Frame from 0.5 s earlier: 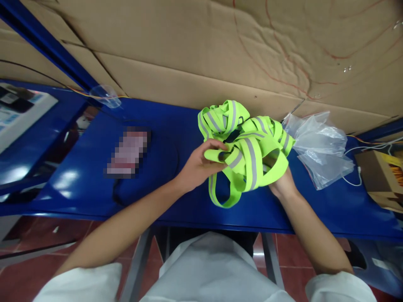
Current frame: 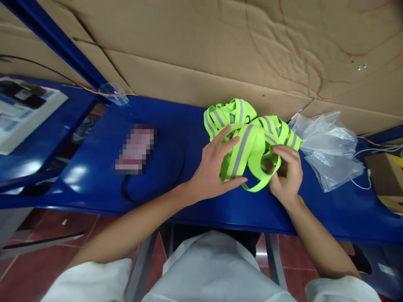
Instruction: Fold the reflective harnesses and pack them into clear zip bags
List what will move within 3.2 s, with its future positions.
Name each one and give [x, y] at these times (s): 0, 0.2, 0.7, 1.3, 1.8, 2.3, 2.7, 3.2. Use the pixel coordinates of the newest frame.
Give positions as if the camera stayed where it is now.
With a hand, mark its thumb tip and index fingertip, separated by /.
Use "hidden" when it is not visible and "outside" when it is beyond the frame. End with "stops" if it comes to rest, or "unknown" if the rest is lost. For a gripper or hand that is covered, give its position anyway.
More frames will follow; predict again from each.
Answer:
neon green reflective harness: [247, 154] [237, 171] [240, 160] [241, 152] [237, 168] [258, 172] [265, 184] [262, 187]
left hand: [247, 179]/[239, 138] [236, 170]/[238, 147] [232, 156]/[227, 143] [217, 150]/[217, 134] [233, 174]/[234, 168] [255, 197]/[267, 165] [246, 178]/[260, 159] [233, 166]/[235, 156]
right hand: [267, 163]/[272, 150] [258, 176]/[251, 173] [281, 170]/[272, 162] [313, 150]/[316, 148] [240, 186]/[245, 157] [256, 173]/[265, 152] [269, 169]/[261, 161] [278, 160]/[270, 158]

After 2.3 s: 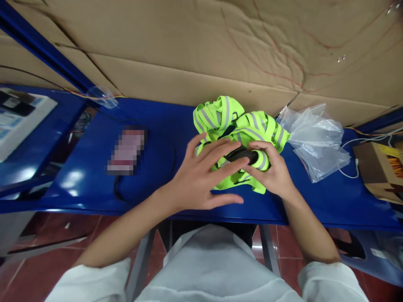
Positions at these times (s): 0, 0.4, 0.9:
neon green reflective harness: [239, 166] [244, 176] [243, 177]
left hand: [238, 190]/[246, 159] [231, 172]/[242, 154] [217, 162]/[219, 152]
right hand: [241, 168]/[249, 147] [250, 163]/[244, 156] [261, 154]/[255, 152]

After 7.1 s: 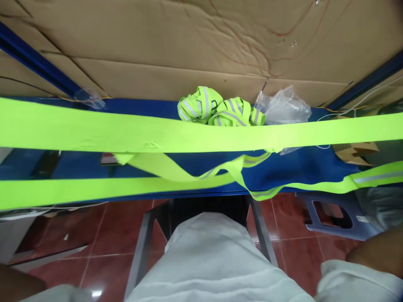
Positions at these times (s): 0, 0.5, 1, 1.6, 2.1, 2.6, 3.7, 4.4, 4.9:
neon green reflective harness: hidden hidden [217, 156] [215, 158] [219, 156] [223, 128] [213, 126] [216, 129] [208, 137]

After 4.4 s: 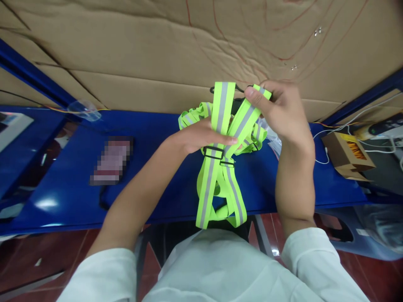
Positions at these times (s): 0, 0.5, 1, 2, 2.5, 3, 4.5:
neon green reflective harness: [224, 151] [215, 159] [220, 152] [218, 151] [227, 137] [218, 133] [244, 94]
left hand: [244, 146]/[243, 139] [234, 147]/[238, 139] [241, 143]/[242, 138] [243, 148]/[242, 141] [239, 141]/[232, 153] [243, 135]/[232, 151] [207, 101]/[203, 91]
right hand: [246, 85]/[257, 108] [219, 131]/[215, 110] [221, 113]/[226, 111] [217, 120]/[220, 108] [231, 93]/[233, 106] [218, 131]/[215, 94] [280, 51]/[266, 57]

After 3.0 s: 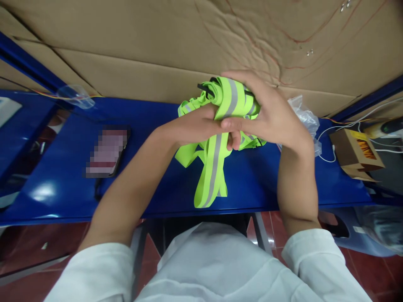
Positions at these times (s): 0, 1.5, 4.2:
neon green reflective harness: [222, 126] [253, 82] [298, 41]
left hand: [251, 130]/[236, 147] [210, 89]/[205, 76] [224, 115]/[229, 122]
right hand: [222, 124]/[220, 80] [305, 23]/[284, 33] [390, 12]/outside

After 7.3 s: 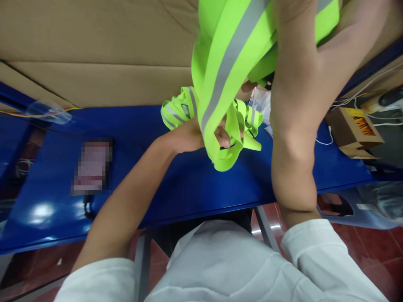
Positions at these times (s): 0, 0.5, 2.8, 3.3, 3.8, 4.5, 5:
neon green reflective harness: [236, 59] [229, 67] [245, 64] [245, 71] [248, 58] [213, 86] [224, 73]
left hand: [232, 147]/[233, 139] [239, 138]/[241, 127] [240, 152]/[246, 139] [226, 149]/[237, 138] [231, 131]/[233, 43] [227, 140]/[232, 135] [229, 130]/[230, 116]
right hand: outside [324, 6]/outside outside outside outside outside/[227, 49] [242, 5]/[241, 29]

